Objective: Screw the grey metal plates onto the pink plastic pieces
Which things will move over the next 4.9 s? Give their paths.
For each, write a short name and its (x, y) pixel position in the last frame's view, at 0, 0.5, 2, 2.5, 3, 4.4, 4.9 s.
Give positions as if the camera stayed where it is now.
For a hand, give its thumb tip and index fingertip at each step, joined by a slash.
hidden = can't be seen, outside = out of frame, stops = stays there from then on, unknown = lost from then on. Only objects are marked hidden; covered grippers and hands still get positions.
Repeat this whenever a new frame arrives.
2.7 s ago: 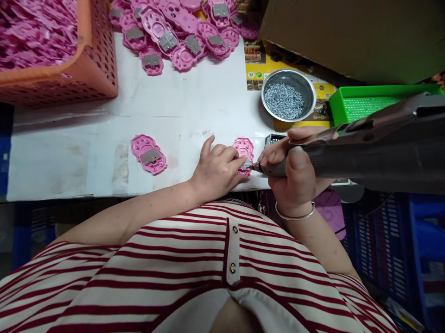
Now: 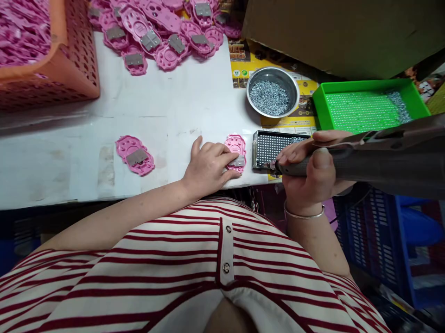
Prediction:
grey electric screwdriver: (362, 164) (364, 165) (330, 163) hidden hidden (332, 157) (317, 143)
right hand: (314, 156)/(312, 137) (315, 154)/(318, 136) (282, 160)/(287, 137) unknown

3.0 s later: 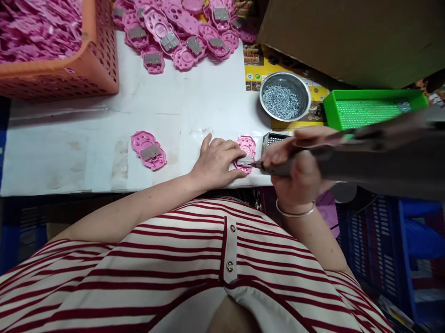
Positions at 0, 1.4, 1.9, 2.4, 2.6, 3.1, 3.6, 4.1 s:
grey electric screwdriver: hidden (350, 163) (334, 149) (344, 153) (350, 155) (352, 156) (338, 141) (340, 138)

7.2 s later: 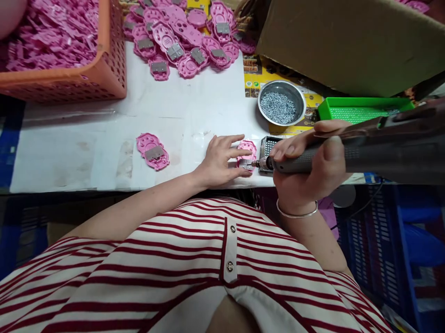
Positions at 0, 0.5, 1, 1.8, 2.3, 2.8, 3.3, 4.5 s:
grey electric screwdriver: (362, 154) (381, 171) (382, 179) (393, 186) (364, 186) (342, 186) (392, 200) (388, 186)
pink plastic piece with grey plate: (246, 157) (246, 157) (247, 158) (245, 158) (222, 94) stops
pink plastic piece with grey plate: (152, 152) (152, 152) (152, 152) (152, 152) (171, 150) (188, 149) (248, 158) (251, 160)
left hand: (250, 174)/(251, 154) (251, 177)/(246, 174) (250, 174)/(248, 172) (247, 177)/(251, 154) (194, 135)/(188, 114) (198, 165)/(192, 138) (250, 173)/(251, 150) (248, 168)/(247, 164)
right hand: (325, 138)/(313, 130) (345, 160)/(331, 146) (352, 167)/(338, 149) (369, 174)/(359, 157) unknown

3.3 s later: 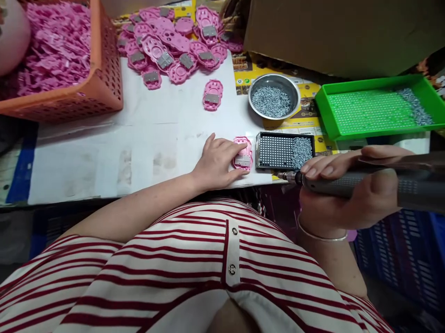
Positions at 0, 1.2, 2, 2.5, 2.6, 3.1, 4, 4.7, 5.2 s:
grey electric screwdriver: (393, 184) (385, 169) (344, 149) (350, 149) (350, 151) (341, 149) (334, 148) (348, 145) (360, 142)
left hand: (247, 171)/(247, 147) (245, 166)/(245, 162) (246, 165)/(244, 161) (244, 165)/(240, 161) (241, 165)/(239, 160) (239, 164)/(239, 163) (237, 164)/(238, 161) (239, 164)/(240, 162) (242, 165)/(242, 163)
right hand: (373, 173)/(368, 149) (367, 155)/(359, 136) (307, 146)/(299, 130) (315, 141)/(308, 133) (317, 144)/(310, 134) (301, 147)/(297, 129) (288, 146)/(294, 124) unknown

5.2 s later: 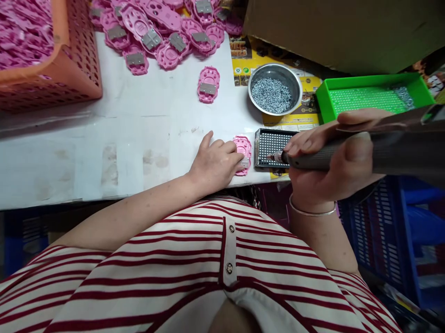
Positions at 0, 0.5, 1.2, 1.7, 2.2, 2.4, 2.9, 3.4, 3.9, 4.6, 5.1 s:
grey electric screwdriver: (379, 153) (363, 153) (350, 162) (344, 162) (362, 171) (375, 184) (379, 183) (345, 164) (333, 156) (370, 167) (364, 161)
left hand: (240, 163)/(239, 160) (242, 163)/(241, 160) (244, 172)/(242, 160) (244, 172)/(242, 158) (247, 176)/(247, 153) (247, 173)/(247, 173) (249, 177)/(241, 175) (243, 173)/(245, 153) (247, 173)/(243, 157) stops
right hand: (339, 141)/(338, 120) (313, 143)/(320, 125) (298, 159)/(293, 137) (289, 163)/(295, 136) (330, 164)/(307, 153) (364, 170)/(336, 150) (358, 172)/(321, 168) (302, 156)/(301, 134) (288, 152)/(291, 132) (331, 152)/(327, 135) (320, 149)/(322, 135)

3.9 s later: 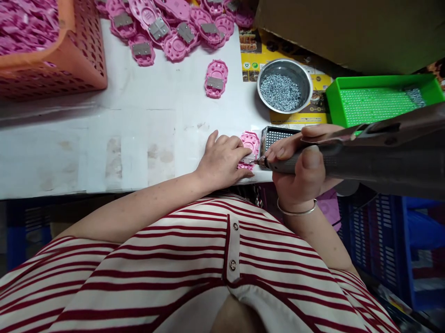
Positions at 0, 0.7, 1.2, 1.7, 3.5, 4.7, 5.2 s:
grey electric screwdriver: (351, 158) (394, 171) (383, 164) (406, 183) hidden (421, 187) (396, 178)
left hand: (252, 171)/(249, 155) (252, 171)/(248, 154) (254, 172)/(248, 154) (254, 170)/(257, 160) (253, 170)/(248, 155) (257, 173)/(262, 153) (247, 174)/(249, 146)
right hand: (302, 152)/(306, 131) (350, 154)/(348, 135) (335, 150)/(337, 135) (401, 163)/(373, 146) unknown

